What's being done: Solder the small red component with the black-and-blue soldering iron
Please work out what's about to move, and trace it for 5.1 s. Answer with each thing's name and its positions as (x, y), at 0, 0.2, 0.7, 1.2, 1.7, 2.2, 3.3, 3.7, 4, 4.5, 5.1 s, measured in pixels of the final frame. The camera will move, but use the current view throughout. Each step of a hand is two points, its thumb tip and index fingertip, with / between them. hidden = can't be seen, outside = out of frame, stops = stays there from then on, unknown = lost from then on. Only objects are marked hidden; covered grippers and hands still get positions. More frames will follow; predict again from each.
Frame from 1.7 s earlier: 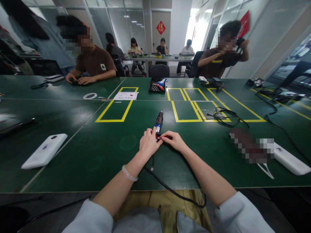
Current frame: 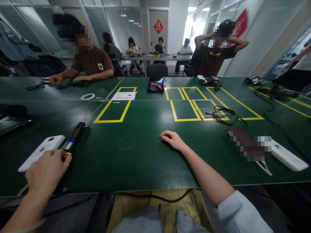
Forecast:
black-and-blue soldering iron: (74, 138) (74, 138) (74, 138) (74, 138) (74, 138) (74, 138) (83, 138) (85, 138) (117, 130) (157, 124) (158, 124)
left hand: (80, 155)/(81, 152) (97, 142)/(95, 140) (162, 136)/(163, 128) (162, 135)/(160, 136) stops

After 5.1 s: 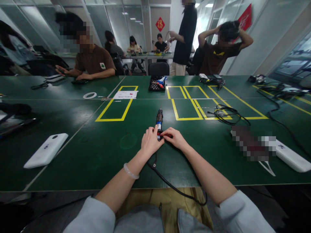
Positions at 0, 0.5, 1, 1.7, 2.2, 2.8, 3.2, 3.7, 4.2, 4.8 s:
black-and-blue soldering iron: (159, 123) (159, 123) (138, 127) (83, 134) (82, 133) (82, 136) stops
left hand: (163, 138)/(158, 126) (163, 136)/(157, 124) (139, 140)/(134, 129) (82, 148)/(74, 141) (82, 146)/(79, 147) (164, 135)/(165, 127) (161, 131)/(162, 135) (163, 137)/(161, 134) (162, 138)/(160, 135) (124, 135)/(123, 128)

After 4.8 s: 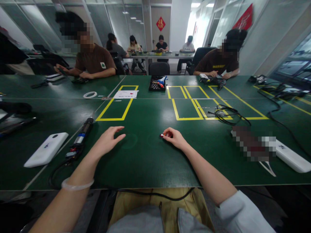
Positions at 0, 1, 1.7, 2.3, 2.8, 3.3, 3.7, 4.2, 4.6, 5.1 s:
black-and-blue soldering iron: (82, 135) (102, 130) (161, 123) (161, 122) (154, 124) (110, 130) (85, 134) stops
left hand: (125, 135)/(124, 128) (110, 143)/(101, 138) (163, 139)/(159, 130) (165, 137)/(158, 126) (155, 138)/(149, 127) (112, 144)/(104, 135) (88, 149)/(83, 140) (81, 144)/(78, 146) (141, 130)/(142, 130) (164, 133)/(166, 128)

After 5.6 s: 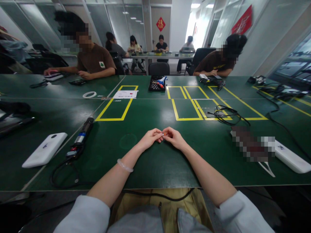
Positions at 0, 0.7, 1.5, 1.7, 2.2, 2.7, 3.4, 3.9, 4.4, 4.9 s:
black-and-blue soldering iron: (83, 135) (83, 135) (83, 135) (83, 135) (83, 135) (99, 131) (161, 123) (162, 123) (155, 124) (103, 133)
left hand: (163, 134)/(162, 135) (163, 137)/(161, 134) (149, 136)/(150, 134) (126, 135)/(126, 131) (81, 152)/(76, 143) (108, 144)/(99, 140) (163, 139)/(160, 126) (166, 138)/(161, 125) (157, 137)/(153, 125) (105, 146)/(98, 136)
right hand: (162, 137)/(163, 134) (163, 137)/(163, 134) (163, 138)/(163, 135) (163, 138)/(163, 136) (162, 138)/(163, 136) (162, 138)/(163, 136) (166, 136)/(167, 135) stops

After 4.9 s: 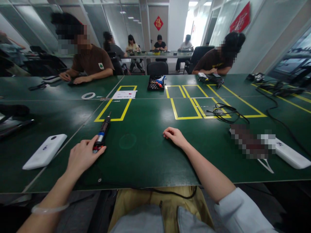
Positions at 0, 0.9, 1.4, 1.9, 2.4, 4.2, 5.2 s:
black-and-blue soldering iron: (103, 133) (79, 134) (77, 138) (77, 138) (77, 138) (80, 138) (160, 123)
left hand: (104, 146)/(98, 137) (82, 144)/(77, 146) (161, 132)/(160, 135) (161, 129)/(161, 136) (162, 136)/(160, 134) (87, 153)/(80, 150) (163, 138)/(159, 128)

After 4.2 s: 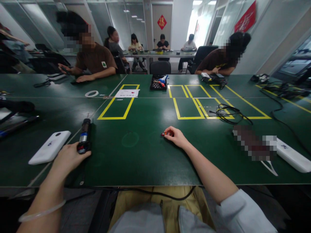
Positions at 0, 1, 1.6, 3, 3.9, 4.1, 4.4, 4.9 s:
black-and-blue soldering iron: (85, 135) (163, 122) (164, 122) (78, 137) stops
left hand: (90, 150)/(84, 147) (166, 138)/(162, 127) (167, 134)/(162, 123) (76, 154)/(71, 152) (166, 132)/(167, 126) (163, 130)/(165, 126) (164, 130)/(164, 132) (165, 134)/(163, 131)

